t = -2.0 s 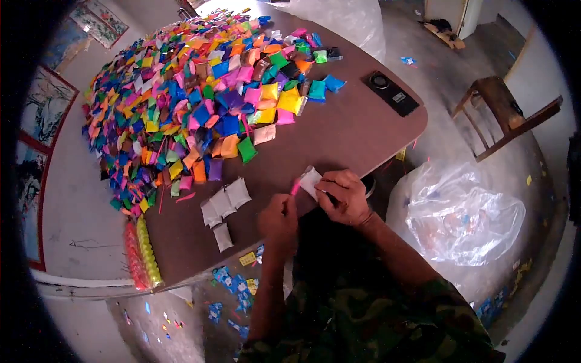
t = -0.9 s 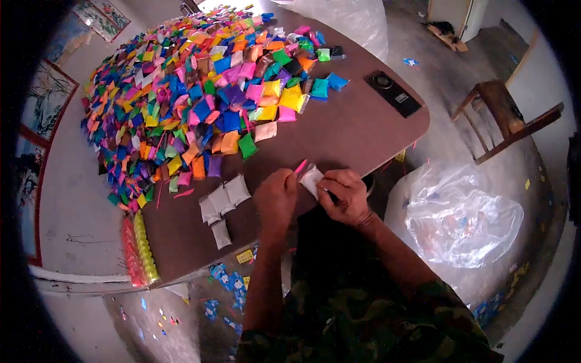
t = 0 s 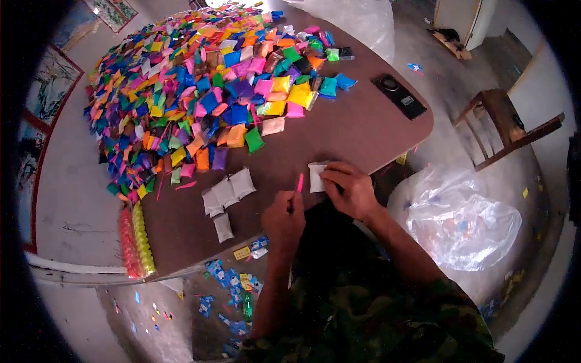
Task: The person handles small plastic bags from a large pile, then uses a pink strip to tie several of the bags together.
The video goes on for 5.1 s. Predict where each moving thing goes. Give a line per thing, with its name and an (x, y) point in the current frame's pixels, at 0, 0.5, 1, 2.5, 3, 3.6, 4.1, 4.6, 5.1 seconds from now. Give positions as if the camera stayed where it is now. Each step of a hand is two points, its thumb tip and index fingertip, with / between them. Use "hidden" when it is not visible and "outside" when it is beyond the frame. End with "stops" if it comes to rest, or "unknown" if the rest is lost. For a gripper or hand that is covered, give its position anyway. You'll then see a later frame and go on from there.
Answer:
pink plastic strip tool: (300, 184) (311, 190) (199, 225) (171, 228) (172, 229) (163, 220) (153, 202) (143, 180) (135, 156)
small white plastic bag: (319, 177) (316, 178) (316, 177) (222, 227) stops
small white plastic bag: hidden hidden (139, 132) (139, 132) (139, 132) (139, 132) (139, 132) (140, 127) (155, 155)
left hand: (299, 196)/(296, 197) (307, 202)/(303, 202) (201, 237)/(203, 238) (175, 238)/(175, 240) (175, 237)/(175, 238) (164, 226)/(163, 221) (142, 160)/(136, 157) (142, 122)/(132, 124) (146, 161)/(143, 164)
right hand: (329, 184)/(325, 174) (325, 184)/(323, 175) (319, 193)/(320, 178) (226, 240)/(216, 232) (227, 241)/(215, 226) (246, 219)/(237, 210) (245, 219)/(245, 219) (248, 225)/(251, 227) (235, 219)/(228, 205)

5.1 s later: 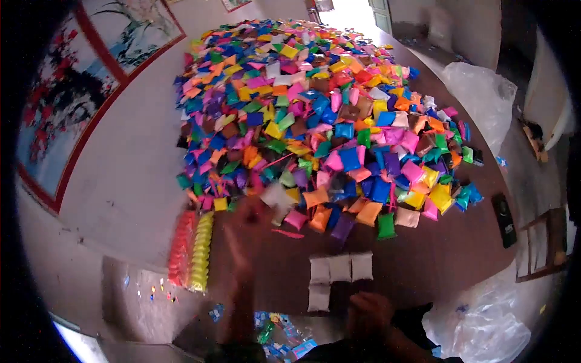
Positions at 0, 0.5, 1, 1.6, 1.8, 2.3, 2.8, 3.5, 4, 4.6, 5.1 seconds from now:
pink plastic strip tool: (253, 193) (372, 307) (382, 326) (383, 327) (380, 326) (381, 327) (382, 330) (378, 326) (381, 328) (375, 323) (379, 324)
small white plastic bag: (277, 199) (389, 318) (387, 336) (384, 335) (383, 333) (387, 326) (386, 329) (385, 330) (386, 331) (379, 328) (388, 322)
left hand: (269, 208)/(263, 209) (379, 332)/(377, 320) (382, 343)/(379, 334) (381, 344)/(378, 336) (380, 342)/(378, 334) (386, 341)/(380, 332) (385, 343)/(383, 335) (383, 341)/(380, 333) (383, 341)/(381, 334) (376, 337)/(372, 333) (384, 336)/(377, 330)
right hand: (353, 307)/(356, 296) (390, 327)/(388, 317) (388, 348)/(388, 338) (394, 344)/(391, 340) (392, 343)/(391, 337) (395, 336)/(393, 329) (390, 338)/(387, 331) (391, 338)/(387, 333) (392, 338)/(388, 332) (387, 336)/(385, 332) (397, 335)/(394, 329)

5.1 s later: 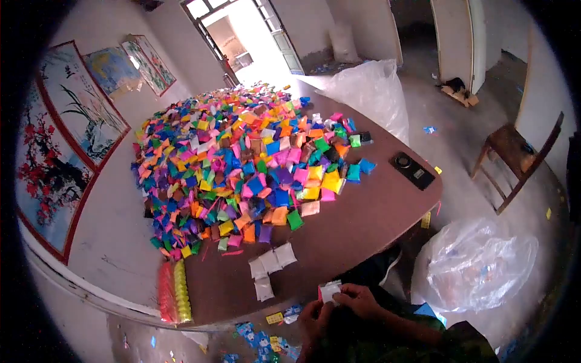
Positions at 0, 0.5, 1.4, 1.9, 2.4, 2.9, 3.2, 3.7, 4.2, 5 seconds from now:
pink plastic strip tool: (320, 295) hidden hidden hidden (376, 248) (367, 259) (349, 273) (324, 292) (318, 292) hidden
small white plastic bag: (330, 292) (329, 292) (347, 283) (370, 270) (384, 257) (376, 272) (360, 284) (339, 297) (329, 297) (327, 292)
left hand: (329, 304)/(324, 302) (332, 301)/(327, 298) (343, 295)/(337, 292) (365, 277)/(357, 285) (383, 264)/(377, 261) (375, 275)/(368, 271) (356, 285)/(352, 287) (328, 303)/(330, 303) (327, 310)/(325, 303) (328, 304)/(326, 298)
right hand: (335, 297)/(334, 295) (335, 301)/(333, 295) (352, 289)/(346, 286) (375, 273)/(370, 273) (389, 262)/(384, 260) (384, 268)/(380, 267) (368, 278)/(364, 279) (347, 287)/(343, 289) (333, 299)/(331, 296) (335, 302)/(332, 297)

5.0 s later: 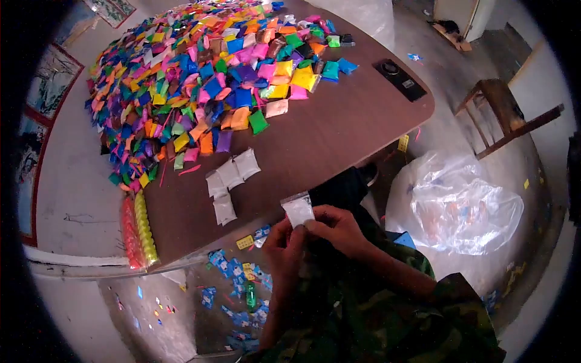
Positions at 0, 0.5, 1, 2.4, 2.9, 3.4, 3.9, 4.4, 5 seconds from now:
pink plastic strip tool: hidden hidden hidden (290, 195) (299, 154) (306, 143) (313, 150) (302, 153) (323, 156)
small white plastic bag: (299, 211) (302, 209) (306, 213) (317, 156) stops
left hand: (300, 228)/(297, 219) (301, 229)/(300, 221) (304, 228)/(299, 220) (291, 210)/(286, 199) (297, 163)/(296, 156) (302, 149)/(301, 145) (306, 157)/(305, 152) (299, 162)/(298, 155) (313, 164)/(313, 159)
right hand: (310, 224)/(305, 218) (312, 224)/(307, 218) (313, 221)/(310, 215) (329, 155)/(331, 148) (325, 167)/(326, 153) (326, 168)/(325, 152) (326, 167)/(327, 152) (323, 167)/(326, 152) (324, 167)/(333, 151)

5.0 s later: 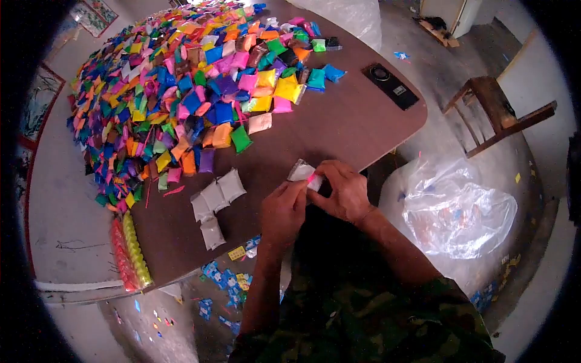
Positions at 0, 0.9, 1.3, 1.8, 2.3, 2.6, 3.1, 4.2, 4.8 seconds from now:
pink plastic strip tool: (311, 179) (291, 188) (297, 191) (288, 191) (277, 192) (274, 194) (285, 188) (282, 166) (283, 181)
left hand: (301, 188)/(301, 182) (289, 199)/(288, 193) (293, 204)/(294, 197) (285, 208)/(284, 200) (276, 209)/(277, 200) (277, 211)/(277, 201) (280, 200)/(279, 190) (279, 176)/(281, 171) (280, 193)/(280, 186)
right hand: (313, 190)/(321, 172) (320, 190)/(319, 178) (320, 186)/(314, 180) (316, 184)/(308, 175) (314, 183)/(307, 174) (313, 184)/(307, 174) (310, 190)/(306, 177) (320, 182)/(311, 178) (323, 180)/(311, 178)

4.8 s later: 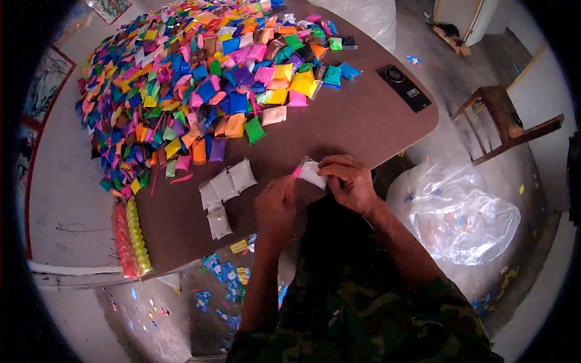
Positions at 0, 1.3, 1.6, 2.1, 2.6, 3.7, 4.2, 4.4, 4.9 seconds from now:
pink plastic strip tool: (296, 173) (174, 222) (171, 219) (171, 222) (170, 222) (169, 218) (172, 221) (173, 221) (175, 226)
small white plastic bag: (313, 173) (305, 181) (306, 190) (257, 212) (239, 213) stops
left hand: (292, 185)/(293, 179) (176, 229)/(173, 227) (175, 227)/(172, 223) (174, 229)/(170, 224) (175, 230)/(171, 226) (173, 226)/(172, 225) (176, 228)/(175, 227) (177, 229)/(175, 228) (180, 234)/(177, 232)
right hand: (336, 175)/(325, 172) (314, 210)/(301, 188) (319, 209)/(304, 197) (268, 232)/(253, 221) (244, 229)/(231, 220) (254, 68)/(253, 63) (241, 68)/(241, 64) (227, 72)/(223, 69) (175, 88)/(167, 81)

